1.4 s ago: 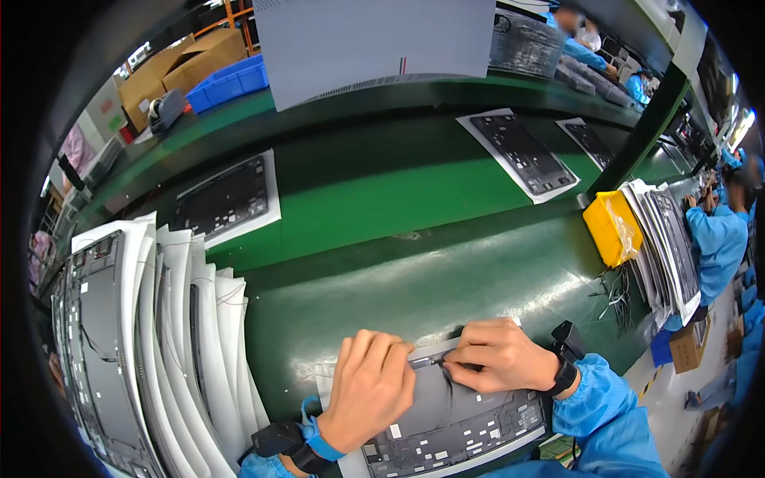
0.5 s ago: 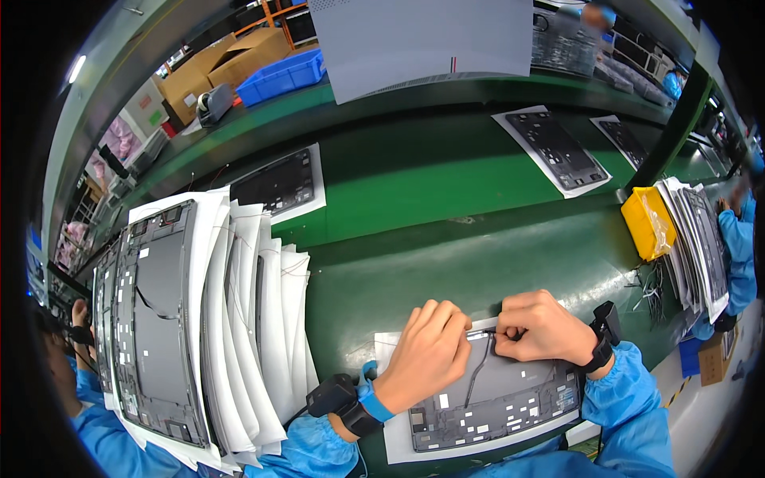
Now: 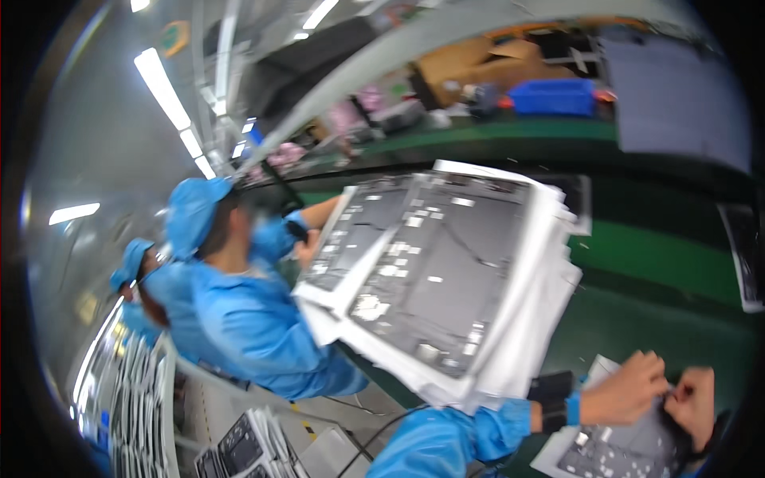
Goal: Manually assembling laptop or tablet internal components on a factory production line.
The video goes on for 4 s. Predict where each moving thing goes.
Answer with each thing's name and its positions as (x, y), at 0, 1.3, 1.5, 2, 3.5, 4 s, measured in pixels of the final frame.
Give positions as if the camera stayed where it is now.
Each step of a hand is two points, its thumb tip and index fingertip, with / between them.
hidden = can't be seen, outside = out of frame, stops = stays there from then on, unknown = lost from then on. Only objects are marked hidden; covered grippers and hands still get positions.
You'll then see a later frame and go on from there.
dark tablet chassis on white foam sheet: (622, 445) (602, 425) (595, 432) (594, 437) (590, 203) (578, 203)
left hand: (643, 401)/(654, 390) (601, 380)/(612, 372) (602, 386)/(606, 378) (601, 386)/(607, 379) (580, 401)/(591, 391) (576, 384)/(586, 380)
right hand: (667, 399)/(678, 401) (624, 387)/(633, 387) (623, 390)/(630, 391) (623, 388)/(631, 389) (642, 192)/(641, 194) (740, 233)/(743, 231)

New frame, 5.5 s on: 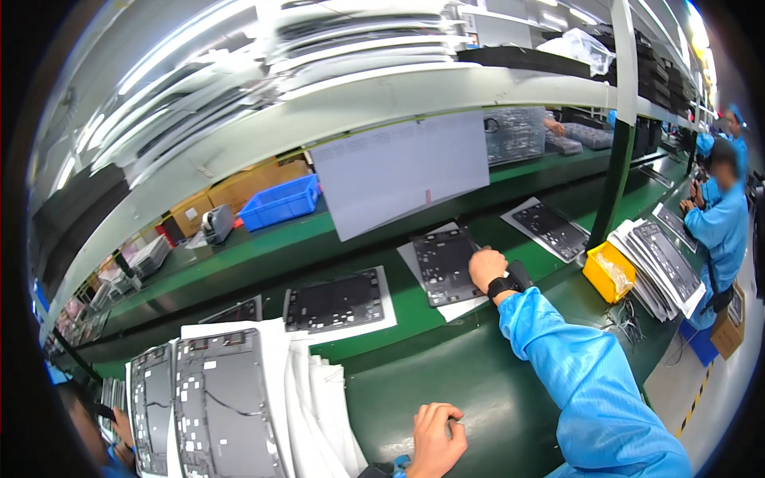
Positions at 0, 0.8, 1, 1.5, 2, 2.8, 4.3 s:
dark tablet chassis on white foam sheet: (448, 268) (484, 353) (507, 410) (531, 432) (524, 421) stops
thin black flex cable: hidden hidden hidden hidden (604, 316) (612, 282) (520, 416)
left hand: (452, 422)/(455, 417) (444, 413)/(441, 392) (487, 458)/(486, 440) (531, 468)/(544, 471) outside (492, 403)/(491, 396) (500, 407)/(499, 400)
right hand: (479, 258)/(485, 259) (507, 324)/(495, 327) (521, 383)/(506, 385) (562, 380)/(559, 376) (606, 317)/(608, 308) (609, 278)/(607, 270) (526, 395)/(530, 390)

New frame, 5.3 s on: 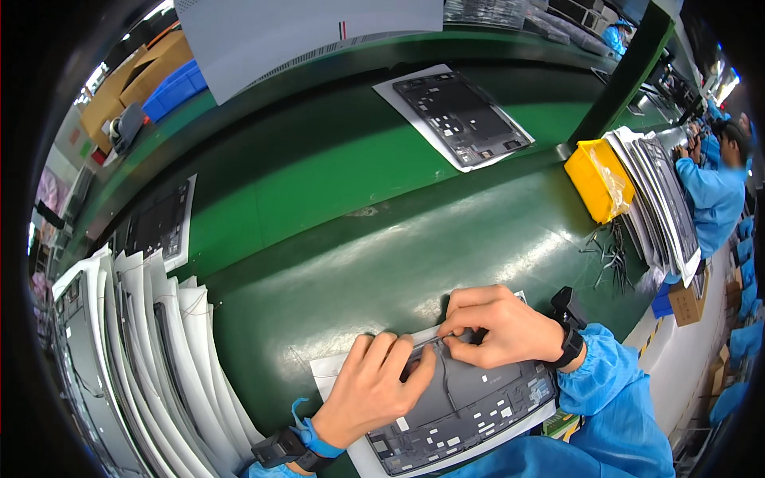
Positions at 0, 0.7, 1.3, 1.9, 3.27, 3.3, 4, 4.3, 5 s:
dark tablet chassis on white foam sheet: (457, 398) (460, 394) (458, 395) (341, 274) (243, 186) stops
dark tablet chassis on white foam sheet: (458, 117) (458, 117) (458, 117) (458, 117) (431, 151) (440, 159) (481, 371) (459, 394) (459, 394)
left hand: (413, 371)/(425, 350) (429, 354)/(430, 349) (425, 348)/(416, 334) (303, 216)/(291, 219) (410, 168)/(412, 178) (418, 179)/(421, 185) (409, 446)/(394, 419) (394, 449)/(374, 425) (360, 458)/(343, 440)
right hand: (455, 340)/(464, 334) (458, 340)/(468, 334) (476, 313)/(479, 309) (501, 252)/(503, 251) (509, 209)/(492, 215) (519, 196)/(497, 207) (529, 320)/(523, 313) (615, 250)/(611, 240) (622, 251)/(617, 239)

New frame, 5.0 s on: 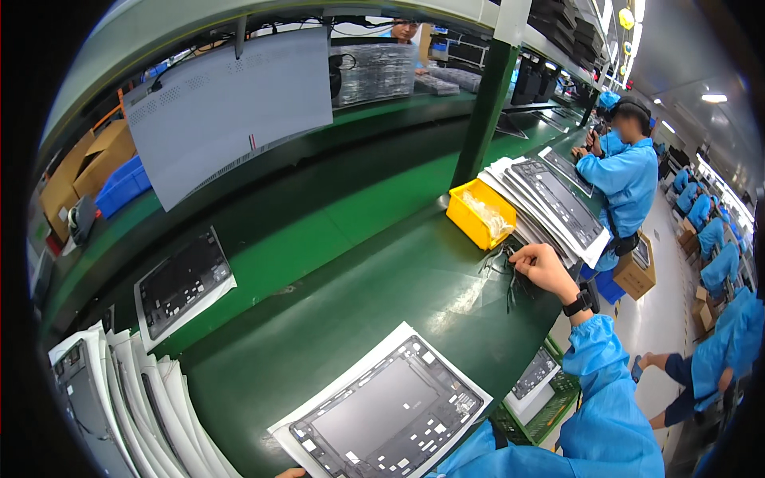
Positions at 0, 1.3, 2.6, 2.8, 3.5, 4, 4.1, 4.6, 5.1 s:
thin black flex cable: (512, 281) (517, 255) (363, 412) (359, 412) (368, 414) (373, 411) stops
left hand: outside/(303, 472) outside/(298, 466) (355, 399)/(352, 393) (354, 402)/(352, 396) (336, 396)/(336, 388) (338, 404)/(349, 388) (336, 404)/(347, 389) (344, 409)/(353, 390) (351, 397)/(350, 392)
right hand: (522, 265)/(514, 257) (524, 238)/(520, 230) (368, 389)/(358, 386) (368, 397)/(357, 393) (373, 386)/(377, 380) stops

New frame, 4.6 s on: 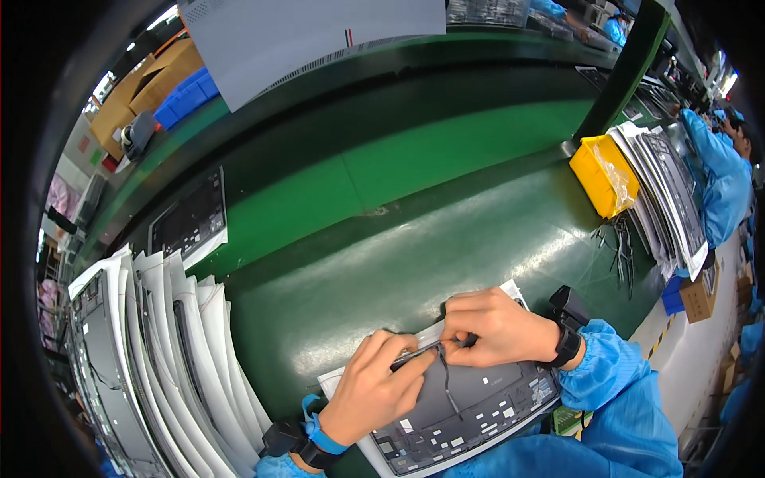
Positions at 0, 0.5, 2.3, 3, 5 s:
dark tablet chassis on white foam sheet: (454, 398) (459, 396) (469, 381) (345, 176) (191, 259)
thin black flex cable: (447, 382) (449, 384) (433, 389) hidden hidden
left hand: (412, 371)/(430, 353) (424, 359)/(426, 354) (384, 350)/(377, 347) (286, 157)/(283, 158) unknown
right hand: (454, 344)/(460, 338) (453, 345)/(464, 340) (484, 274)/(494, 276) (451, 269)/(461, 273) (404, 386)/(382, 375)

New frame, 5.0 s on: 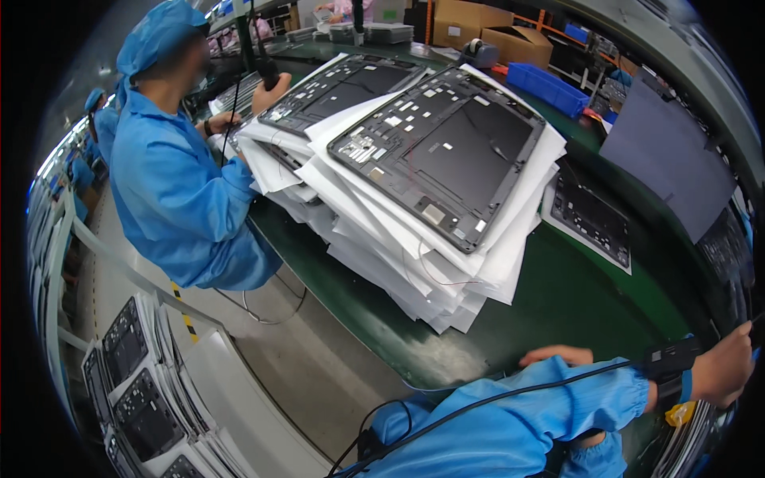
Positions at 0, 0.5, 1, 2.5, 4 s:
blue coiled grounding cord: hidden (529, 368) (493, 367) (269, 397) hidden
right hand: (529, 378)/(524, 361) (525, 360)/(515, 348) (505, 369)/(499, 363) (332, 431)/(350, 445) unknown

